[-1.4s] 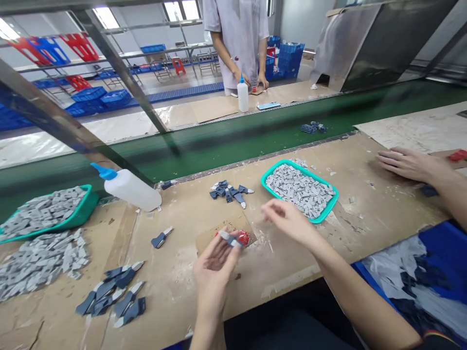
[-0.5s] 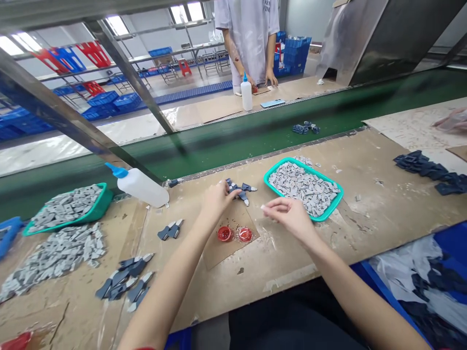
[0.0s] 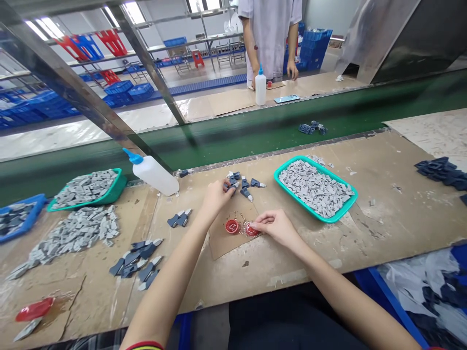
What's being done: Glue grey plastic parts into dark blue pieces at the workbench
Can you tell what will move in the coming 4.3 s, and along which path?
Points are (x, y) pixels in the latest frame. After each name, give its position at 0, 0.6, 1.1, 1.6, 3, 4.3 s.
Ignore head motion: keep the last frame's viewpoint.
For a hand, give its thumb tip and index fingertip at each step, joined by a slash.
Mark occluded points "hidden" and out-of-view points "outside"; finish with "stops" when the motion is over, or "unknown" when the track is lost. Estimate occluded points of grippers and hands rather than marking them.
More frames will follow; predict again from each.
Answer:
dark blue piece with grey tip: (227, 186) (217, 225) (248, 234) (253, 239) (171, 224) (168, 221)
small grey plastic part: (251, 225) (255, 224) (256, 234) (256, 242) hidden hidden
small grey plastic part: hidden hidden hidden hidden (305, 159) (249, 229)
left hand: (237, 188)/(233, 186) (212, 229)/(216, 222) (246, 242)/(240, 231) (252, 246)/(247, 233) (174, 222)/(166, 208) (192, 228)/(195, 218)
right hand: (250, 226)/(255, 225) (256, 225)/(264, 218) (257, 236)/(266, 225) (253, 244)/(263, 228) (305, 162)/(305, 163) (248, 231)/(256, 233)

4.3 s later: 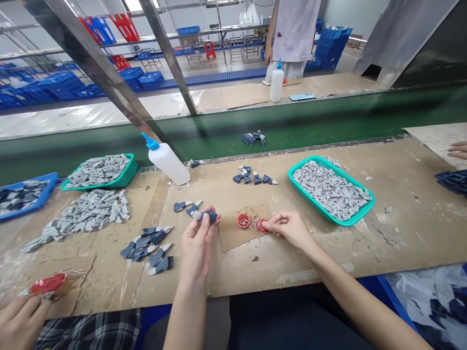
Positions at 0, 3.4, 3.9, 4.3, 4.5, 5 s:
white glue bottle with blue nozzle: (169, 162) (169, 162) (169, 162) (170, 162) (185, 169) (214, 187)
dark blue piece with grey tip: (207, 216) (165, 222) hidden hidden hidden hidden
left hand: (207, 217)/(209, 208) (169, 230)/(156, 214) unknown
right hand: (262, 225)/(268, 228) (224, 159)/(226, 160) (267, 186)/(262, 179) (327, 202)/(325, 193) (324, 200)/(326, 192) (324, 195)/(325, 194)

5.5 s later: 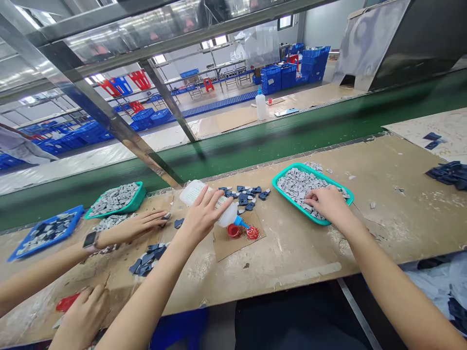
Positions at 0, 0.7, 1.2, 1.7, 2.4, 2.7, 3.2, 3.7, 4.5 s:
white glue bottle with blue nozzle: (211, 202) (212, 201) (212, 202) (212, 201) (209, 209) (171, 188) (164, 193) (153, 193) (162, 189)
small grey plastic part: hidden (309, 188) (313, 191) (307, 197) (299, 211) (303, 207) (283, 213) (272, 220) (262, 224)
left hand: (209, 212)/(232, 198) (210, 209)/(234, 197) (209, 210)/(233, 197) (209, 209)/(233, 196) (207, 216)/(217, 195) (184, 195)/(169, 179) (178, 193)/(163, 186) (169, 187)/(140, 189) (222, 195)/(225, 188)
right hand: (306, 199)/(308, 202) (312, 189)/(313, 190) (314, 191)/(315, 194) (308, 200)/(305, 198) (302, 212)/(302, 210) (304, 208)/(303, 206) (286, 213)/(285, 215) (274, 219)/(275, 222) (263, 223)/(265, 226)

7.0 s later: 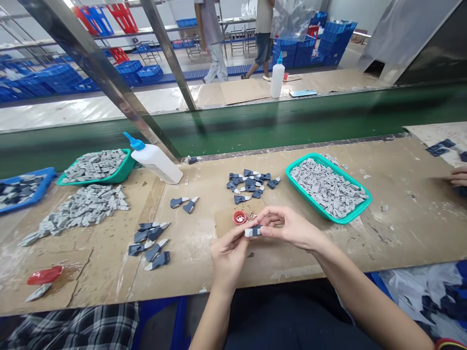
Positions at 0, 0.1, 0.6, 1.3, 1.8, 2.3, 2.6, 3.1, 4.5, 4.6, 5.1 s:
dark blue piece with grey tip: (252, 231) (254, 230) (256, 218) (178, 195) stops
dark blue piece with grey tip: hidden hidden hidden hidden (236, 181) (218, 179) (223, 199) (224, 220) (263, 227) (266, 224) (198, 195)
small grey plastic part: hidden hidden hidden hidden hidden hidden (281, 211) (260, 219) hidden hidden hidden
left hand: (252, 234)/(253, 224) (254, 235)/(253, 224) (259, 229)/(249, 210) (179, 199)/(168, 183) (228, 188)/(235, 186) (209, 186)/(216, 178) (212, 206)/(215, 198) (221, 227)/(221, 217) (264, 236)/(263, 226) (266, 233)/(264, 223) (203, 201)/(197, 192)
right hand: (257, 232)/(257, 224) (258, 232)/(257, 226) (266, 215)/(259, 223) (315, 184)/(315, 185) (321, 185)/(318, 189) unknown

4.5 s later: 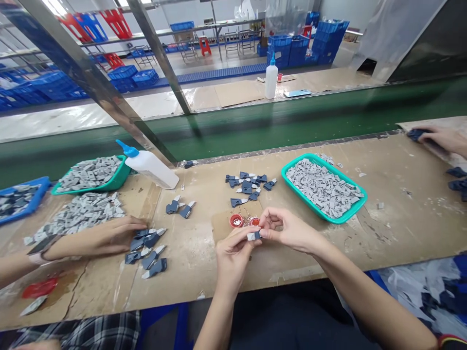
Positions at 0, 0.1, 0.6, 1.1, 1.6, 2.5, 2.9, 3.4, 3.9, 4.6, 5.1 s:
dark blue piece with grey tip: (254, 235) (255, 232) (191, 203) (182, 203) stops
dark blue piece with grey tip: hidden hidden hidden hidden (212, 177) (217, 227) (245, 230) (252, 236) (247, 223) (185, 197) (184, 194)
small grey plastic part: hidden hidden hidden hidden (300, 200) (259, 221) (256, 227) hidden hidden hidden hidden
left hand: (260, 240)/(259, 230) (262, 238)/(259, 227) (199, 207)/(193, 197) (217, 184)/(223, 174) (213, 183)/(211, 172) (218, 231)/(214, 224) (248, 235)/(242, 226) (252, 239)/(250, 230) (251, 232)/(242, 212) (184, 200)/(189, 184) (236, 201)/(240, 196)
right hand: (257, 235)/(262, 229) (263, 226)/(265, 220) (323, 195)/(325, 191) (328, 191)/(325, 189) (301, 200)/(301, 203) (260, 219)/(261, 222) (259, 224)/(259, 227) (256, 233)/(257, 231) (257, 222)/(258, 229) (305, 168)/(307, 169) (310, 172)/(310, 179)

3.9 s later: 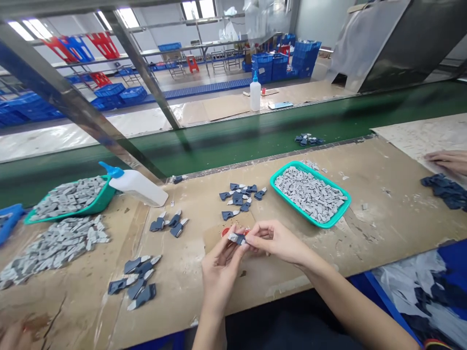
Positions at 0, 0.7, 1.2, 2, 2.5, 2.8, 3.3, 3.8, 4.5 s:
dark blue piece with grey tip: (237, 238) (176, 214) stops
dark blue piece with grey tip: (228, 214) (228, 214) (230, 213) (197, 211) (206, 226) (230, 237) (241, 244) (238, 234) (152, 219)
small grey plastic part: hidden hidden (296, 183) (248, 236) (251, 232) (249, 232) hidden hidden hidden
left hand: (244, 245)/(234, 225) (175, 217)/(180, 200) (228, 214)/(232, 208) (196, 215)/(198, 205) (207, 229)/(205, 220) (232, 243)/(229, 233) (244, 248)/(240, 235) (250, 247)/(239, 224) (161, 223)/(157, 208)
right hand: (248, 235)/(250, 242) (293, 176)/(295, 177) (296, 181)/(297, 187) (248, 234)/(253, 237) (251, 231)/(255, 235) (251, 231)/(256, 234) (245, 241)/(251, 240) (242, 235)/(251, 241) (289, 182)/(288, 180)

